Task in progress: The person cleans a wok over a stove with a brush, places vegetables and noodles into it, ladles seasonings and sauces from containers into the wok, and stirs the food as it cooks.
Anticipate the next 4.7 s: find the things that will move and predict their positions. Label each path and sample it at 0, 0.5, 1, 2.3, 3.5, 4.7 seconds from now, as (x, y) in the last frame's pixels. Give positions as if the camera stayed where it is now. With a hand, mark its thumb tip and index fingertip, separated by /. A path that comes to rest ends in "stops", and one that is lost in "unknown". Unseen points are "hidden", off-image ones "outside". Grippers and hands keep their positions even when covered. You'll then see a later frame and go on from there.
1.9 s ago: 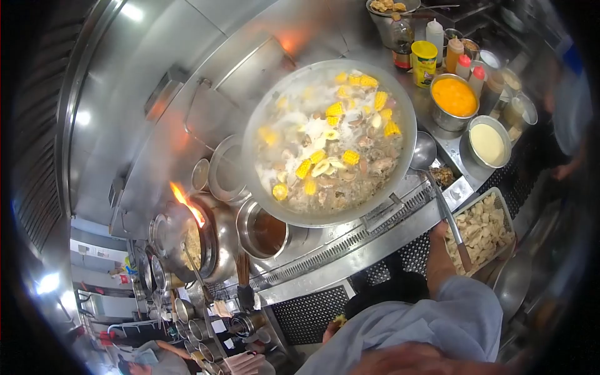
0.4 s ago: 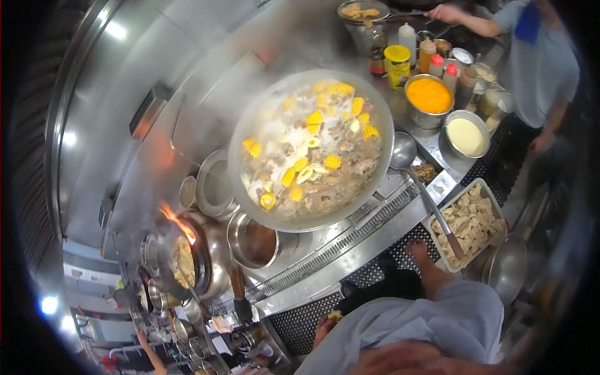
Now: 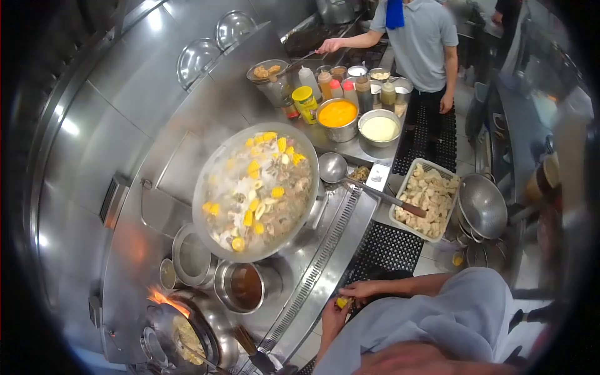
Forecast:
piece of corn on the cob: (342, 302) (341, 346) outside outside stops
left hand: (346, 306)/(338, 302) (345, 347)/(340, 339) outside outside outside outside
right hand: (341, 292)/(347, 299) (337, 340)/(341, 337) (336, 374)/outside outside outside outside

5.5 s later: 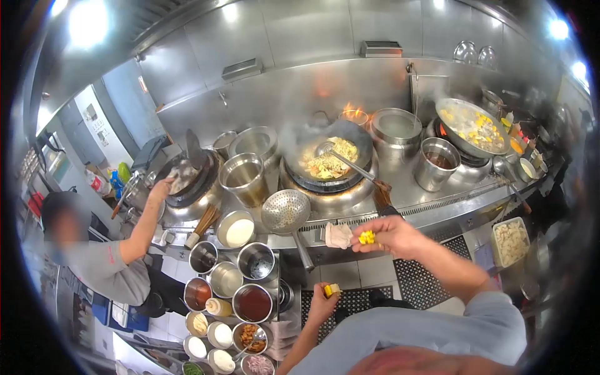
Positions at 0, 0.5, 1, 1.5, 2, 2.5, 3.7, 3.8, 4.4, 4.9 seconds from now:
piece of corn on the cob: (331, 290) (337, 297) (336, 295) (356, 288) (360, 280) (360, 279) (359, 284) (357, 286) (360, 282) (359, 280)
left hand: (339, 293)/(329, 286) (344, 299)/(334, 293) (343, 298)/(334, 291) (364, 289)/(359, 279) (365, 284)/(360, 273) (365, 284)/(359, 274) (364, 287)/(358, 277) (362, 289)/(356, 279) (366, 286)/(359, 277) (360, 291)/(355, 281)
right hand: (371, 241)/(356, 236) (480, 335)/(452, 302) (380, 277)/(379, 270) (357, 279)/(354, 284) (362, 272)/(359, 274) (364, 268)/(362, 270) (365, 271)/(361, 283) (360, 276)/(359, 283) (365, 271)/(362, 279) (357, 278)/(355, 285)

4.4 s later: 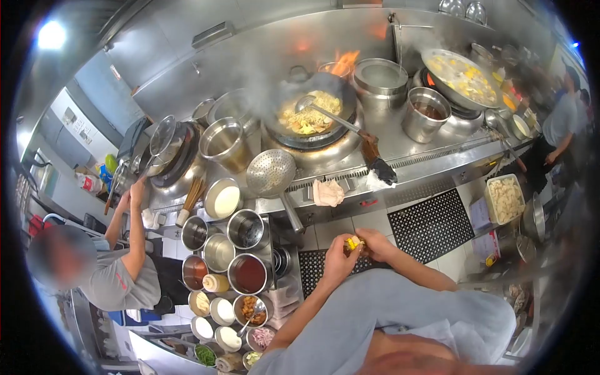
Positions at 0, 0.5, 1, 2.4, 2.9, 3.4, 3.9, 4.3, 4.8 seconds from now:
piece of corn on the cob: (352, 243) (351, 241) (348, 239) (355, 233) (356, 233) (334, 237) (365, 277) (429, 318) (471, 302)
clump of corn kernels: hidden hidden hidden hidden hidden (367, 234) (379, 227) (378, 267) (446, 292)
left hand: (358, 247)/(350, 238) (353, 253)/(347, 242) (352, 243)/(347, 231) (359, 236)/(354, 222) (359, 235)/(355, 221) (345, 237)/(334, 231) (371, 270)/(360, 277) (430, 312)/(426, 322) (469, 306)/(469, 306)
right hand: (357, 231)/(354, 239) (348, 240)/(348, 247) (351, 226)/(346, 236) (356, 218)/(355, 225) (359, 220)/(358, 226) (362, 226)/(360, 230) (376, 229)/(371, 232) (384, 264)/(377, 274) (449, 287)/(444, 298)

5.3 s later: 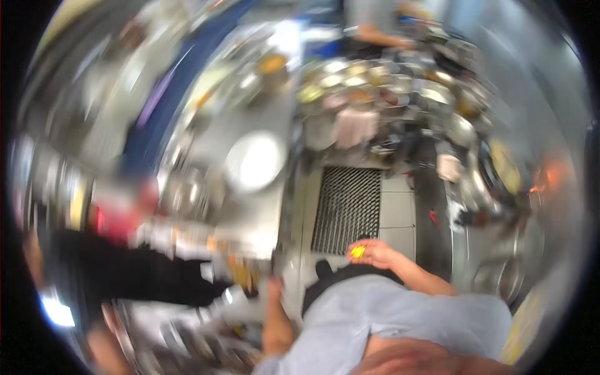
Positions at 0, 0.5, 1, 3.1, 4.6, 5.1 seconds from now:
clump of corn kernels: (358, 251) (402, 215) (439, 169) hidden hidden hidden
left hand: (281, 276)/(282, 278) (303, 260)/(302, 262) (337, 206)/(332, 208) (322, 183)/(321, 184) (341, 170)/(337, 174) (325, 186)/(327, 187)
right hand: (360, 253)/(351, 248) (401, 219)/(395, 212) (440, 172)/(435, 163) (397, 247)/(399, 251) (399, 244)/(397, 244) (392, 250)/(392, 250)

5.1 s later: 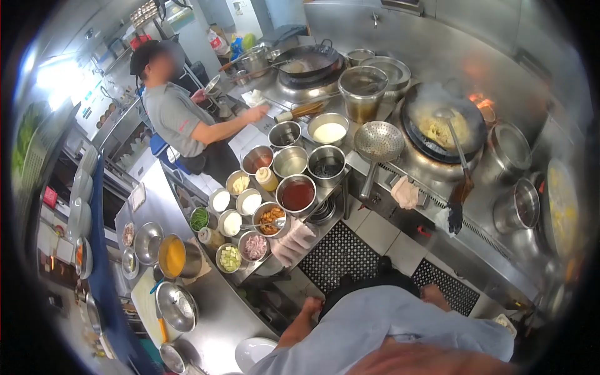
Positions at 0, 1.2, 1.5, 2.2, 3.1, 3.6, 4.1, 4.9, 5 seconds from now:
left hand: (322, 304)/(323, 300) (322, 299)/(323, 297) (322, 300)/(323, 296) (322, 296)/(321, 299) (326, 302)/(325, 300) (413, 266)/(410, 268) (485, 223)/(484, 221) (493, 179)/(495, 184) (469, 201)/(467, 201)
right hand: (421, 293)/(420, 294) (418, 294)/(419, 295) (420, 287)/(420, 292) (415, 293)/(418, 296) (432, 292)/(432, 294) (508, 200)/(506, 202) (511, 150)/(510, 146) (476, 205)/(473, 200) (466, 220)/(462, 217)

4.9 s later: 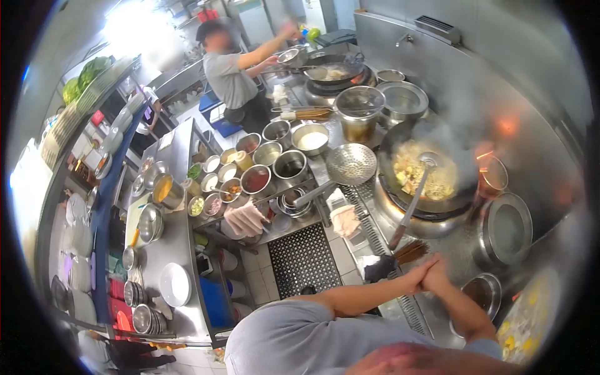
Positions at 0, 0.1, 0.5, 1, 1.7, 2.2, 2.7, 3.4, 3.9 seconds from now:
pink towel: (246, 220) (246, 220) (246, 220) (246, 220) (237, 230) (238, 219) (239, 224) (243, 206) hidden
long steel wok ladle with wooden grip: (415, 197) (415, 197) (415, 197) (415, 197) (415, 197) (415, 197) (415, 197) (430, 190) (407, 196)
left hand: (437, 255)/(443, 262) (403, 263)/(407, 262) (287, 249)/(292, 255) (251, 263)/(249, 266) (248, 237)/(254, 237) (237, 248)/(242, 250) (237, 248)/(238, 252) (288, 217)/(290, 217) (391, 195)/(392, 193)
right hand: (418, 272)/(419, 265) (386, 280)/(384, 274) (279, 265)/(281, 264) (319, 244)/(324, 240) (229, 232)/(235, 238) (219, 224)/(228, 214) (342, 200)/(356, 189) (415, 202)/(420, 203) (392, 234)/(407, 226)

